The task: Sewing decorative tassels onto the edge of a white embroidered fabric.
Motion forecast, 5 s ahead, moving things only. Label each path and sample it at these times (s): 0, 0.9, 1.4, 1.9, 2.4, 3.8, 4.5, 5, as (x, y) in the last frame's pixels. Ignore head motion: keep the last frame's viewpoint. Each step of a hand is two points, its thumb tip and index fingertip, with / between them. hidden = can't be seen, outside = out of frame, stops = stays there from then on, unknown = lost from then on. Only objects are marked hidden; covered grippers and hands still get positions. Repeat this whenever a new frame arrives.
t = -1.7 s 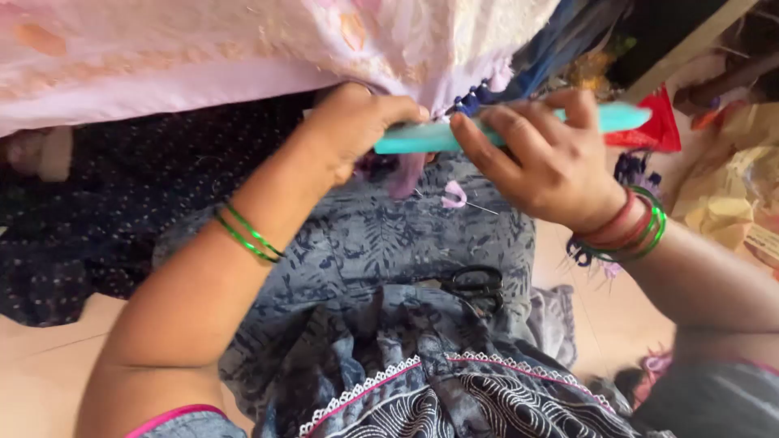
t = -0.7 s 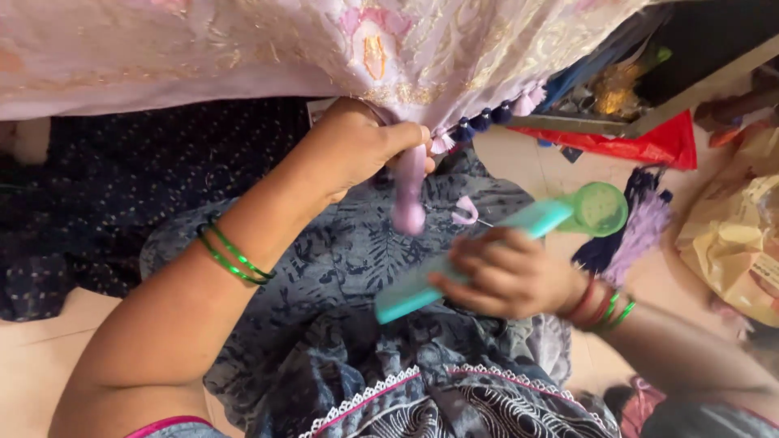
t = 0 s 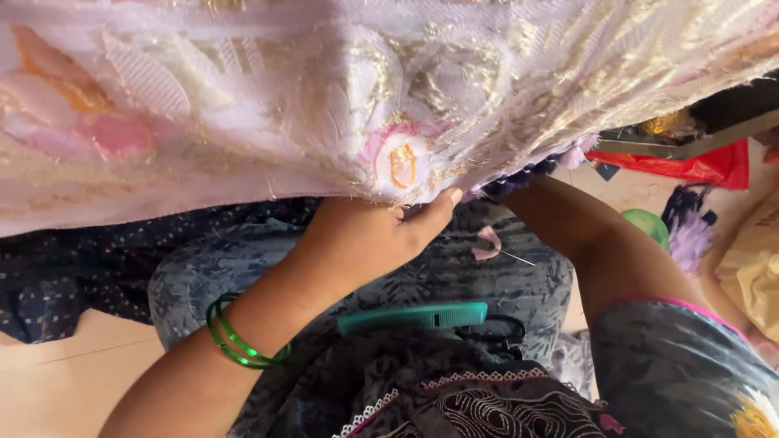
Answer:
pinkish-white embroidered fabric: (341, 103) (311, 122) (311, 122) (311, 122) (311, 122) (311, 122) (333, 109) (307, 108)
lilac thread bundle with needle: hidden (415, 177) (415, 177) (415, 177) (415, 177) (415, 177) (446, 221) (446, 242)
navy thread bundle with needle: hidden (458, 185) (451, 198) (443, 213) (479, 241) (516, 293) (579, 382) (579, 382)
left hand: (449, 201)/(439, 175) (453, 191)/(453, 165) (435, 187)/(430, 184) (423, 213)/(406, 175) (454, 218)/(452, 194) (452, 270)/(427, 269) (464, 177)/(450, 154) (454, 232)/(442, 215)
right hand: (450, 154)/(444, 148) (493, 166)/(481, 162) (493, 169)/(473, 150) (478, 178)/(477, 173) (508, 202)/(510, 192) (680, 222)/(695, 218) (489, 249)/(495, 222) (466, 196)/(444, 202)

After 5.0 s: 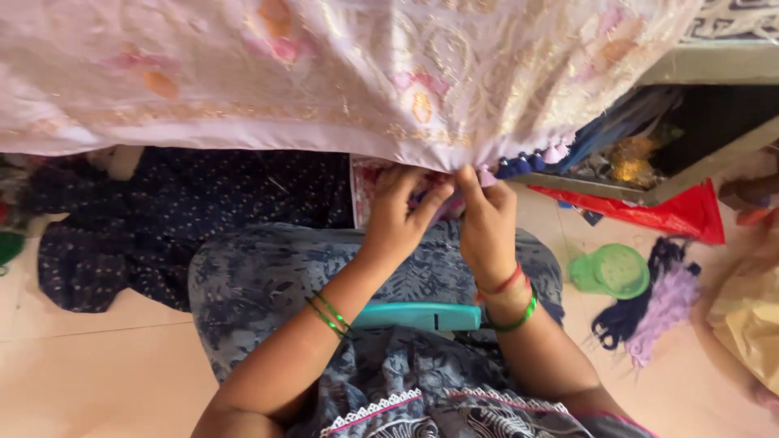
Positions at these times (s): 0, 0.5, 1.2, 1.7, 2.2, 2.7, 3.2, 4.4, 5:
pinkish-white embroidered fabric: (347, 75) (361, 66) (372, 45) (353, 37) (350, 82) (346, 94) (343, 89) (347, 100) (347, 95)
lilac thread bundle with needle: (444, 201) (479, 209) (473, 199) (469, 192) (456, 214) (449, 210) (446, 185) (454, 193) (446, 189)
thin silvery thread: hidden hidden hidden (562, 128) (476, 216) (445, 217) (513, 213) (457, 228) (472, 227)
left hand: (451, 188)/(441, 177) (471, 179)/(474, 187) (473, 164)/(472, 163) (475, 173)/(478, 179) (464, 173)/(476, 181) (466, 177)/(475, 183) (438, 163)/(450, 164) (448, 169)/(463, 173) (440, 166)/(455, 169)
right hand: (464, 171)/(446, 178) (491, 211)/(490, 212) unknown

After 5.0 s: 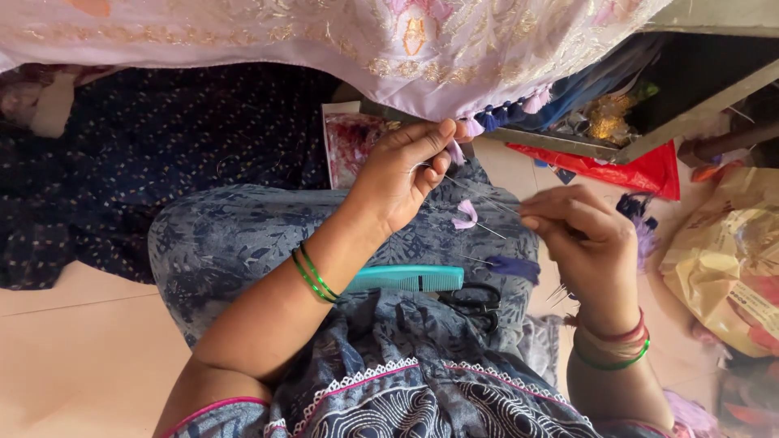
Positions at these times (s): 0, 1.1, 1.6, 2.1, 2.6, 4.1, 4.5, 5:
pinkish-white embroidered fabric: (338, 36) (321, 14) (330, 5) (332, 3) outside (333, 22) stops
lilac thread bundle with needle: (454, 152) (431, 130) (425, 133) (419, 137) (409, 165) (439, 145) (436, 154) (451, 157)
left hand: (443, 126)/(459, 130) (436, 129)/(443, 131) (435, 127)/(439, 132) (436, 133)/(431, 131) (422, 135)/(421, 138) (441, 147)/(424, 138) (438, 143)/(429, 136) (454, 146)/(447, 140)
right hand: (526, 224)/(525, 214) (423, 98)/(420, 94) (450, 133)/(454, 119) (436, 116)/(436, 111) (433, 133)/(427, 112) (457, 128)/(453, 130) (453, 128)/(454, 133) (465, 127)/(468, 122)

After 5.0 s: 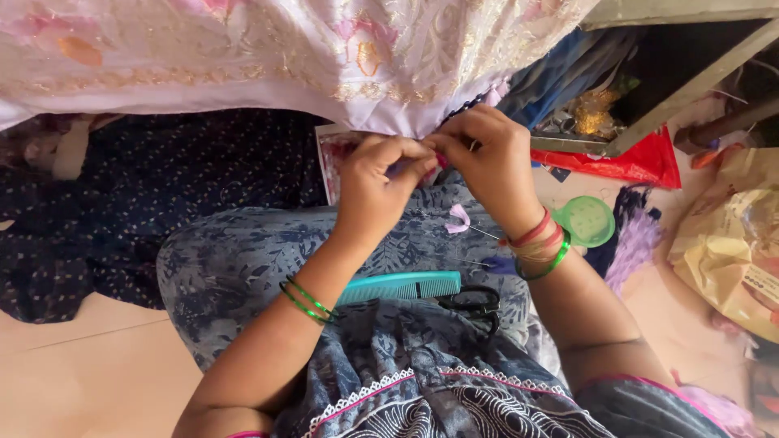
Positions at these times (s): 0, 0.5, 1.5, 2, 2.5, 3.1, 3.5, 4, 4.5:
pinkish-white embroidered fabric: (302, 55) (310, 50) (305, 54) (320, 65) (312, 56) (305, 39) (298, 10) (288, 24) (286, 22)
lilac thread bundle with needle: (428, 170) (428, 161) (420, 177) (437, 169) (425, 161) (420, 173) (411, 176) (417, 168) (413, 168)
left hand: (430, 159)/(423, 154) (428, 156)/(425, 154) (424, 162)/(417, 164) (423, 175)/(428, 167) (435, 173)/(441, 157) (418, 157)/(410, 155) (410, 150)/(400, 156) (429, 161)/(427, 155) (405, 153)/(400, 154)
right hand: (440, 140)/(442, 136) (451, 143)/(438, 125) (441, 159)/(439, 149) (451, 130)/(442, 125) (445, 161)/(449, 156) (461, 162)/(444, 150) (467, 167)/(440, 152) (449, 150)/(444, 141) (425, 159)/(413, 140)

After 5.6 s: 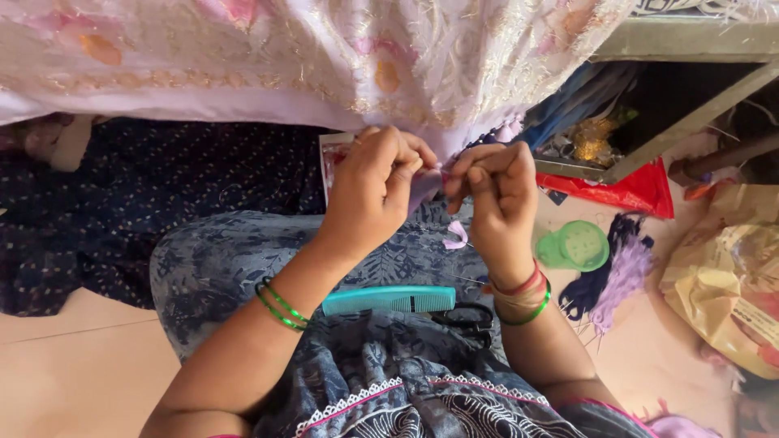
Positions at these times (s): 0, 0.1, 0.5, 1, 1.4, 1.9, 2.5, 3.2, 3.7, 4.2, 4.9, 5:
black-handled scissors: (458, 320) (458, 320) (458, 320) (458, 320) (465, 327) (511, 323) (515, 233) (551, 194) (514, 157) (480, 154) (449, 315) (449, 315)
pinkish-white embroidered fabric: (314, 61) (312, 70) (317, 55) (340, 54) (322, 5) (315, 21) (321, 58) (315, 63) (323, 57) (311, 65) (339, 17) (339, 17)
lilac thread bundle with needle: (425, 185) (422, 187) (424, 173) (434, 173) (418, 168) (411, 163) (415, 145) (398, 167) (421, 144) (419, 158) (339, 275) (343, 270)
left hand: (419, 158)/(407, 163) (411, 151)/(402, 158) (425, 188)/(423, 185) (433, 181)/(424, 180) (427, 150)/(421, 151) (421, 147)/(413, 148) (407, 153)/(403, 155) (426, 116)/(417, 99) (425, 142)/(433, 140) (420, 147)/(429, 144) (335, 308)/(344, 314) (333, 304)/(342, 308)
right hand: (472, 166)/(480, 167) (464, 170)/(474, 172) (426, 202)/(431, 197) (465, 179)/(472, 178) (476, 353)/(469, 340) (527, 339)/(521, 329) (533, 283)/(536, 271) (567, 245)/(575, 223) (540, 221)/(567, 184) (518, 211)/(540, 171) (446, 254)/(443, 251) (396, 233)/(382, 225)

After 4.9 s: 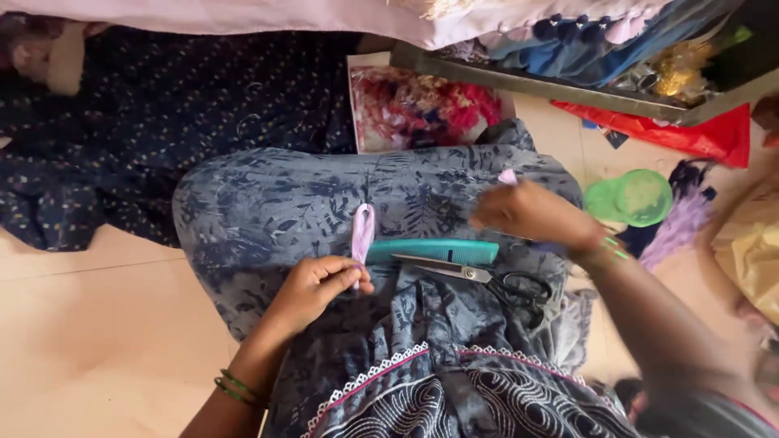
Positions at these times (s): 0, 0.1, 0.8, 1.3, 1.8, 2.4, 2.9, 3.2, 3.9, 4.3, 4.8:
pinkish-white embroidered fabric: (341, 17) (341, 17) (341, 17) (341, 17) (341, 17) outside outside outside outside outside outside
lilac thread bundle with needle: (363, 237) (367, 233) (448, 197) (434, 137) (471, 153) (537, 181) (480, 157) (459, 147) (493, 140) (472, 158) (502, 137)
left hand: (358, 272)/(366, 278) (355, 268)/(365, 272) (438, 201)/(448, 205) (396, 162)/(387, 135) (447, 182)/(442, 183) (503, 63)/(511, 60) (465, 90)/(477, 84) (458, 125)/(465, 117) (479, 116)/(481, 132) (492, 107)/(505, 120) (493, 104)/(505, 137)
right hand: (479, 223)/(475, 219) (426, 197)/(412, 187) (412, 201)/(392, 190) (492, 101)/(498, 94) (524, 123)/(512, 125) (563, 149)/(559, 142) (495, 117)/(495, 125) (484, 138)/(478, 136) (537, 127)/(563, 117) (516, 123)/(528, 117) (578, 86)/(586, 92)

